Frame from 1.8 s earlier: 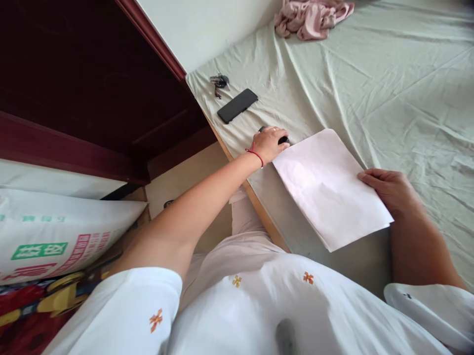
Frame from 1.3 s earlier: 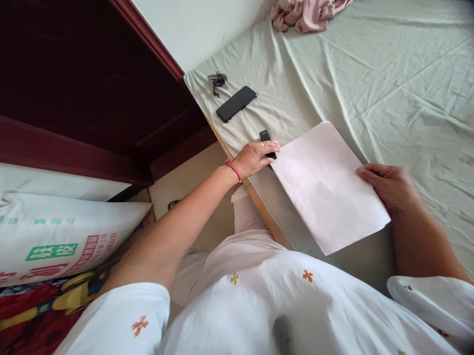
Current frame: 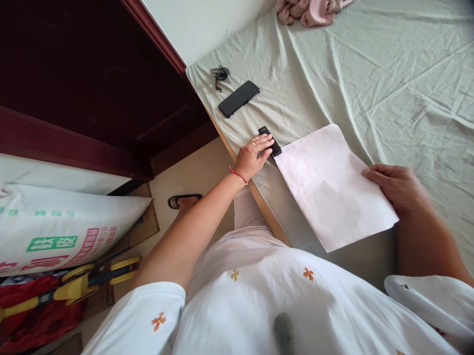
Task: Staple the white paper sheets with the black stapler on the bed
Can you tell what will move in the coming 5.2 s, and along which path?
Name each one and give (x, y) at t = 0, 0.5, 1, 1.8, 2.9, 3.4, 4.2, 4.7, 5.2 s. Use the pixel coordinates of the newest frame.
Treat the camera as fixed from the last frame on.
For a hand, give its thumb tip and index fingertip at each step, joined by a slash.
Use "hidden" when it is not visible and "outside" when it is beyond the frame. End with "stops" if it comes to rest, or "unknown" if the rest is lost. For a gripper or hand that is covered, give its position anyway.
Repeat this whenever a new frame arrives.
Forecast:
stack of white paper sheets: (335, 187) (335, 184) (329, 190) (295, 165) (302, 184) (303, 185) (302, 184) (300, 185) (301, 181)
black stapler: (270, 141) (271, 143) (270, 135) (271, 125) stops
left hand: (272, 149)/(276, 143) (269, 151)/(278, 144) (272, 147)/(275, 136) (263, 182)/(266, 190) (262, 182)/(256, 180) (269, 186)/(261, 193) (265, 185)/(252, 180) (259, 182)/(254, 181) (265, 184)/(259, 187)
right hand: (360, 173)/(361, 177) (360, 174)/(362, 175) (357, 173)/(358, 178) (330, 171)/(327, 176) unknown

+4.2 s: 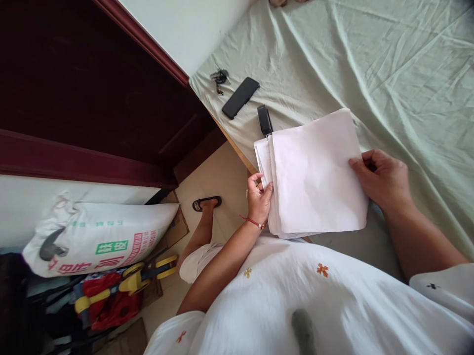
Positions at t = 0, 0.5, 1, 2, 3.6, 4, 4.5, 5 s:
stack of white paper sheets: (314, 176) (312, 177) (313, 172) (310, 178) (256, 120) (306, 96) (322, 159) (317, 178)
left hand: (274, 181)/(262, 177) (268, 179)/(264, 179) (275, 180)/(270, 184) (271, 179)/(273, 181) (257, 150)/(254, 145) (297, 168)/(288, 157) (258, 172)/(253, 164) (256, 171)/(258, 157)
right hand: (351, 164)/(356, 167) (346, 165)/(350, 168) (351, 164)/(354, 166) (344, 169)/(346, 170) (327, 191)/(321, 189) (346, 167)/(344, 150) (351, 170)/(358, 160) (349, 178)/(342, 163)

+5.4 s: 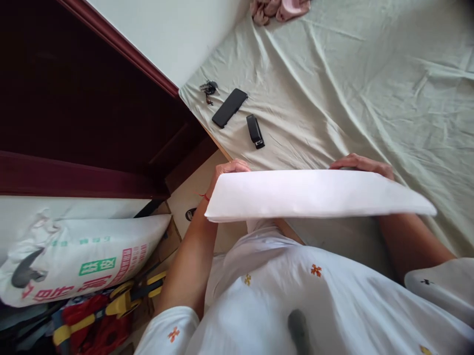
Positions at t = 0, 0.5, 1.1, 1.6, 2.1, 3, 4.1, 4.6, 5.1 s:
stack of white paper sheets: (315, 194) (316, 166) (301, 156) (291, 154) (276, 171) (310, 185) (311, 182) stops
black stapler: (256, 131) (256, 131) (256, 131) (256, 131) (256, 131) (256, 131) (256, 138) (257, 142) (257, 142)
left hand: (247, 180)/(249, 178) (252, 183)/(249, 170) (259, 191)/(253, 174) (248, 176)/(249, 170) (239, 180)/(241, 180) (262, 173)/(256, 168) (258, 144)/(253, 153) (258, 143)/(252, 155) (253, 153)/(263, 147)
right hand: (338, 179)/(329, 170) (331, 180)/(334, 171) (323, 185)/(326, 171) (321, 181)/(327, 182) (326, 176)/(337, 143) (339, 166)/(336, 169) (340, 163)/(339, 170) (343, 163)/(342, 169) (345, 164)/(344, 170)

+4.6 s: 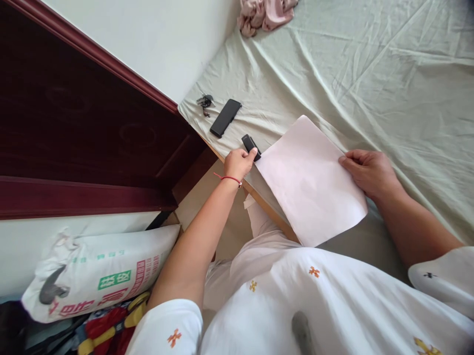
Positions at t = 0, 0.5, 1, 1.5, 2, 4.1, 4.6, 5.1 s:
stack of white paper sheets: (311, 181) (313, 182) (313, 182) (312, 184) (312, 180) (311, 167) (312, 169) (315, 154)
black stapler: (252, 148) (252, 149) (251, 151) (249, 140) (246, 130) (245, 137) (234, 126) (234, 126)
left hand: (254, 149)/(250, 161) (250, 158)/(259, 151) (251, 167)/(262, 152) (256, 155)/(256, 147) (254, 162)/(249, 148) (250, 163)/(244, 157) (245, 158)/(243, 146) (247, 151)/(240, 142)
right hand: (339, 161)/(339, 167) (341, 161)/(341, 167) (340, 161)/(341, 167) (337, 162)/(338, 169) (336, 160)/(337, 167) (337, 150)/(342, 156) (334, 153)/(337, 159) (342, 143)/(345, 144)

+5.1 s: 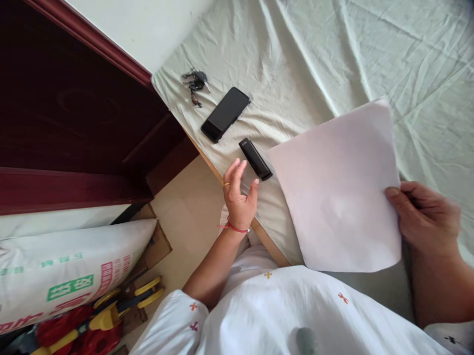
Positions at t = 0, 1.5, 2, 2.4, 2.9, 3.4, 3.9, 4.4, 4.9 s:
left hand: (258, 180)/(247, 163) (273, 190)/(261, 184) (279, 194)/(274, 200) (275, 191)/(262, 186) (267, 191)/(272, 188) (275, 191)/(264, 197) (271, 189)/(257, 177) (265, 188)/(265, 203) (270, 190)/(268, 203)

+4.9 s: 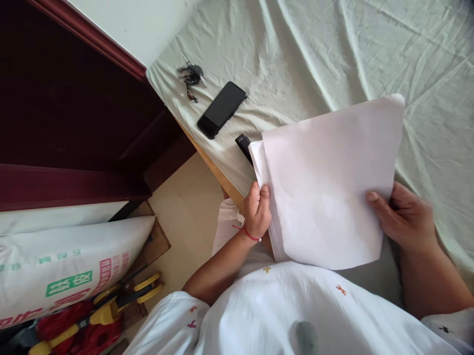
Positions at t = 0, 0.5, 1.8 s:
stack of white paper sheets: (329, 184) (319, 188) (293, 164)
left hand: (266, 185)/(265, 198) (264, 184)/(269, 190) (247, 172)/(245, 165)
right hand: (364, 196)/(365, 193) (367, 196)/(369, 195) (375, 197)/(366, 198)

